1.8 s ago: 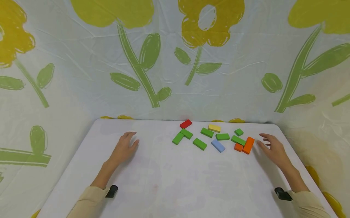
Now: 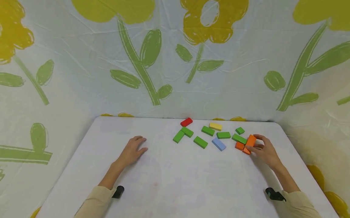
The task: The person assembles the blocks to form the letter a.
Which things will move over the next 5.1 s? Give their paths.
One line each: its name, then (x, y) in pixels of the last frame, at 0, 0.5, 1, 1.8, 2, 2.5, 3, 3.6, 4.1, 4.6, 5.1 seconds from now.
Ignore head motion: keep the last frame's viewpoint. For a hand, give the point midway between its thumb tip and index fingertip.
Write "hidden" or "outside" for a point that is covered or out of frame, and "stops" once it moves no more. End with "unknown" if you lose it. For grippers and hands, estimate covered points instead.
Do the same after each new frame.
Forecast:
long orange block: (249, 144) (250, 148) (240, 153) (224, 164) (221, 165) (216, 165) (213, 164) stops
right hand: (252, 142) (254, 144) (244, 149) (226, 158) (223, 159) (218, 159) (214, 158) (215, 156) (227, 152) (238, 148) (244, 147)

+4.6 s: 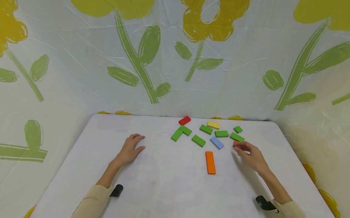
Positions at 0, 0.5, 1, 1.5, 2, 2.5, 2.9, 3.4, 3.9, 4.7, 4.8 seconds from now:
small orange square block: (236, 144) (237, 145) (237, 144) (236, 146) (236, 147) (236, 150) (235, 154) (230, 164) (223, 173) (217, 180) (216, 179)
right hand: (237, 147) (242, 146) (240, 146) (238, 146) (238, 147) (239, 149) (237, 154) (231, 164) (224, 173) (219, 180) (218, 180)

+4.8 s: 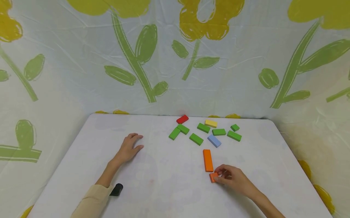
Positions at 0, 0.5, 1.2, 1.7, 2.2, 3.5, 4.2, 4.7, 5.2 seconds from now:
left hand: (142, 142) (151, 141) (168, 143) (180, 147) (195, 156) (208, 165) stops
right hand: (216, 177) (214, 176) (215, 174) (213, 171) (213, 166) stops

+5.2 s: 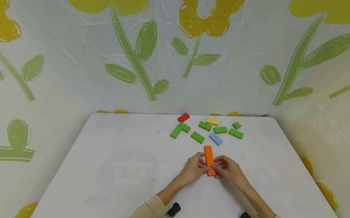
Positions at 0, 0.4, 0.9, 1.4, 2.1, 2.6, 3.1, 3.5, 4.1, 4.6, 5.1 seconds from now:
long orange block: (209, 156) (208, 156) (208, 156) (209, 157) (209, 155) (209, 153) (209, 150) stops
small orange square block: (211, 172) (211, 171) (211, 171) (211, 172) (211, 169) (211, 167) (211, 164) stops
left hand: (208, 163) (203, 149) (200, 137) (202, 140) (198, 141) (197, 143) (197, 145) (198, 143) (199, 142) (199, 142) (194, 137)
right hand: (214, 166) (214, 166) (214, 166) (215, 167) (214, 164) (215, 162) (214, 159) stops

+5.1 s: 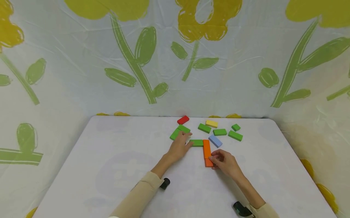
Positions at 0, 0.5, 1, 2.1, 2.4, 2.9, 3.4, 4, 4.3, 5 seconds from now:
left hand: (193, 139) (178, 133) (178, 138) (195, 142) (195, 141) (197, 141) (198, 142) (197, 141) (197, 142) (182, 136)

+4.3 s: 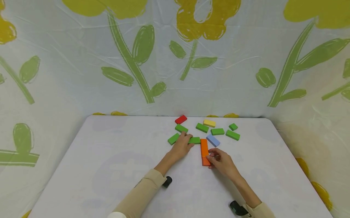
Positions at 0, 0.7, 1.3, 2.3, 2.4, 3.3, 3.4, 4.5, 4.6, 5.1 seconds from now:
green rectangular block: (173, 139) (177, 137) (177, 140) (181, 142) stops
left hand: (195, 141) (180, 136) (180, 140) (184, 143) stops

